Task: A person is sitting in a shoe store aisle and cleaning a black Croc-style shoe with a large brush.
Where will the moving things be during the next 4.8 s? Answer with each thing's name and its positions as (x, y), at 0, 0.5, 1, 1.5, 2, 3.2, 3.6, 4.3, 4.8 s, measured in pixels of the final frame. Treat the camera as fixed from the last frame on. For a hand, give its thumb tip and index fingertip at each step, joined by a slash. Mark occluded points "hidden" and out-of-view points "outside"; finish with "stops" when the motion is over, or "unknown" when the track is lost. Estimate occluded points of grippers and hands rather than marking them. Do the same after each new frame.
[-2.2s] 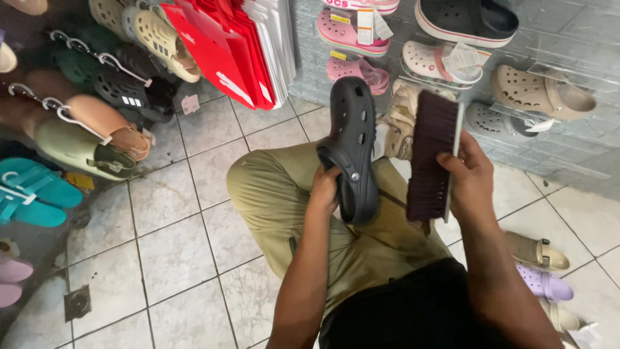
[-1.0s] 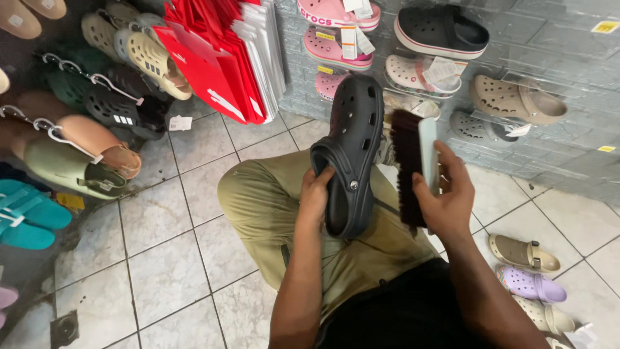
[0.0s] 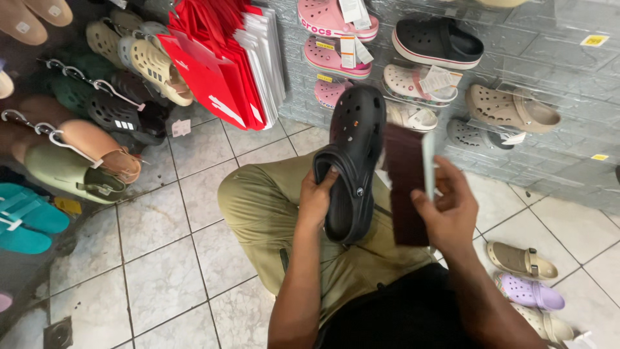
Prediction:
black Croc-style clog: (353, 163) (351, 164) (370, 167) (375, 158) (358, 175) (347, 171) (341, 177) (336, 168) (343, 159)
large brush with dark bristles and pale handle: (412, 184) (421, 179) (407, 210) (408, 208) (397, 218) (414, 196) (420, 164) (416, 169) (423, 173)
left hand: (340, 164)/(340, 167) (335, 168)/(338, 170) (355, 180)/(339, 165) (361, 189)/(337, 164) (342, 181)/(352, 170) (355, 177)/(356, 179) (356, 204)/(348, 211) (378, 192)/(360, 174) (348, 180)/(345, 167)
right hand: (414, 198)/(439, 162) (425, 185)/(435, 160) (404, 207)/(383, 204) (396, 215)/(379, 206) (373, 237)/(371, 204) (417, 213)/(423, 174) (430, 170)/(406, 154) (397, 181)/(404, 156) (420, 172)/(427, 158)

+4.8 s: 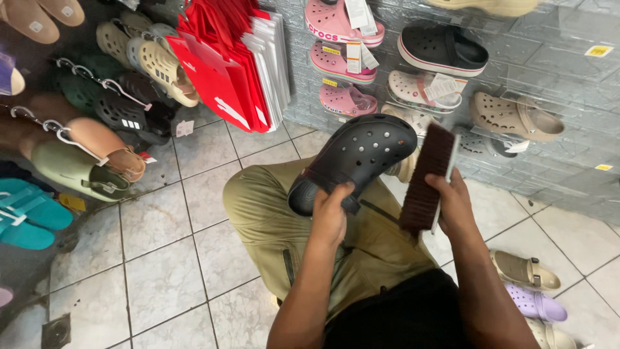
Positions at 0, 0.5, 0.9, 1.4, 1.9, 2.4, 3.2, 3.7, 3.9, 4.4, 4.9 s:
black Croc-style clog: (351, 163) (358, 160) (338, 162) (341, 158) (343, 161) (335, 156) (333, 167) (331, 166) (323, 167) (325, 167) (329, 167)
large brush with dark bristles and pale handle: (429, 179) (407, 188) (389, 180) (364, 183) (363, 181) (362, 179) (375, 192) (388, 189) (417, 164) (411, 171) (387, 187)
left hand: (355, 184)/(352, 171) (347, 200)/(338, 201) (359, 194)/(351, 195) (351, 181)/(340, 164) (347, 179)/(338, 166) (347, 175)/(332, 165) (348, 174)/(337, 166) (346, 198)/(330, 196) (340, 196)/(325, 197) (346, 203)/(336, 194) (342, 203)/(333, 197)
right hand: (426, 178)/(433, 164) (411, 226)/(423, 180) (402, 214)/(416, 169) (377, 208)/(382, 164) (426, 289)/(348, 304) unknown

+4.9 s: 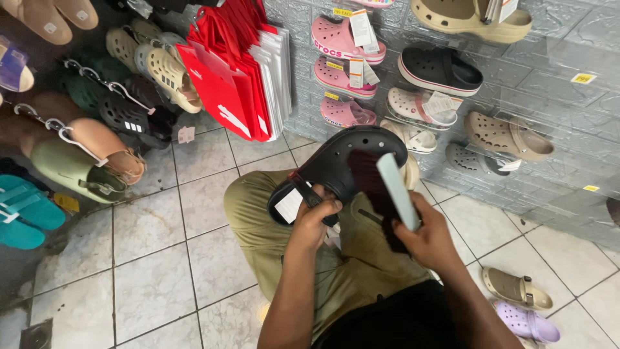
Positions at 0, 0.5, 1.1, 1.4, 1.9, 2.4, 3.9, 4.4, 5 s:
black Croc-style clog: (334, 173) (338, 167) (335, 172) (349, 169) (351, 169) (360, 169) (344, 170) (350, 168) (345, 172)
large brush with dark bristles and pale handle: (388, 196) (381, 209) (406, 179) (375, 214) (448, 171) (370, 230) (450, 162) (379, 217) (455, 159)
left hand: (346, 208)/(338, 202) (348, 210)/(326, 212) (361, 214)/(352, 208) (360, 217)/(360, 196) (358, 206)/(358, 202) (336, 197)/(333, 200) (350, 208)/(336, 210) (356, 215)/(352, 201) (361, 214)/(356, 202)
right hand: (393, 228)/(398, 199) (395, 239)/(397, 210) (406, 217)/(420, 186) (389, 253)/(382, 215) (433, 210)/(461, 182) (381, 254)/(382, 244) (437, 195)/(448, 182) (392, 247)/(385, 220) (441, 190)/(459, 178)

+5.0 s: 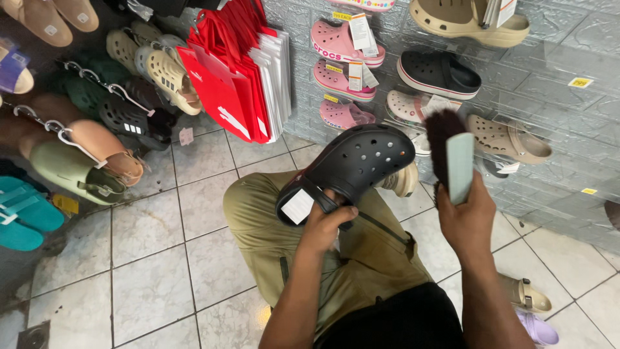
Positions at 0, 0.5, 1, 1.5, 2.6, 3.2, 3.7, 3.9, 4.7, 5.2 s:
large brush with dark bristles and pale handle: (452, 162) (385, 211) (401, 182) (407, 169) (428, 167) (384, 185) (402, 178) (418, 184) (424, 169) (368, 208)
left hand: (359, 217)/(354, 205) (361, 216)/(365, 210) (368, 213)/(366, 216) (363, 206)/(356, 221) (358, 205)/(357, 207) (366, 214)/(362, 198) (353, 216)/(351, 208) (352, 213)/(350, 210) (354, 201)/(358, 192) (343, 194)/(339, 172)
right hand: (439, 193)/(457, 181) (405, 244)/(398, 214) (412, 213)/(417, 186) (410, 202)/(419, 181) (426, 202)/(434, 181) (400, 225)/(403, 192) (407, 210)/(412, 189) (422, 211)/(428, 193) (420, 206)/(434, 188) (381, 241)/(377, 215)

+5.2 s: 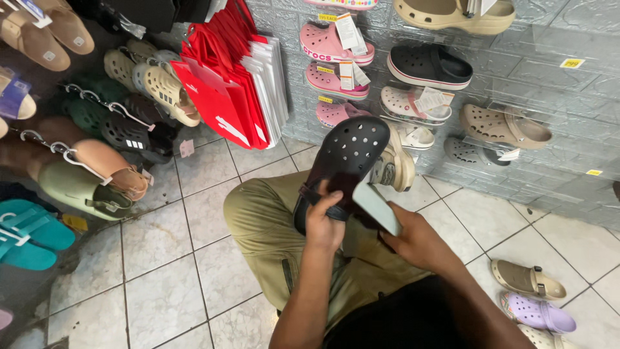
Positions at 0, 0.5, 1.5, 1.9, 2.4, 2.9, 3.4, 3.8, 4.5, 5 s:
black Croc-style clog: (341, 170) (346, 165) (342, 167) (351, 167) (348, 170) (361, 166) (359, 167) (367, 163) stops
large brush with dark bristles and pale handle: (369, 206) (434, 153) (380, 219) (386, 213) (388, 216) (396, 215) (397, 216) (402, 212) stops
left hand: (343, 193)/(338, 171) (331, 196)/(327, 189) (317, 204)/(320, 190) (327, 202)/(331, 192) (348, 199)/(348, 200) (387, 214)/(364, 199) (367, 200)/(372, 197) (364, 207)/(370, 202) (365, 212)/(369, 208) (369, 208)/(364, 186)
right hand: (384, 237)/(379, 211) (427, 186)/(440, 165) (372, 239)/(364, 208) (356, 237)/(364, 207) (361, 230)/(371, 221) (371, 226)/(377, 216) (369, 228)/(377, 213) (373, 225)/(384, 211) (379, 221)/(388, 210) (376, 226)/(386, 212)

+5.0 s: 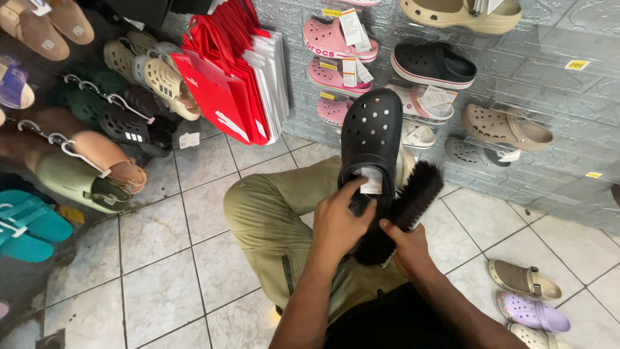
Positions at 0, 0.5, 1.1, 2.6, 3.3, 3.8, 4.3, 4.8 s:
black Croc-style clog: (370, 160) (375, 161) (372, 169) (354, 175) (349, 185) (356, 188) stops
large brush with dark bristles and pale handle: (404, 212) (405, 212) (404, 214) (386, 227) (407, 199) (383, 211) (389, 212) (445, 175)
left hand: (372, 207)/(368, 185) (366, 196)/(362, 188) (368, 224)/(364, 223) (354, 186)/(360, 174) (343, 173)/(343, 188) (351, 176)/(350, 192) (347, 177)/(348, 194) (347, 185)/(348, 191)
right hand: (377, 225)/(387, 212) (381, 222)/(389, 212) (379, 223)/(385, 214) (369, 239)/(368, 228) (390, 222)/(403, 203) (391, 237)/(398, 210) (399, 235)/(400, 203) (434, 191)/(453, 180)

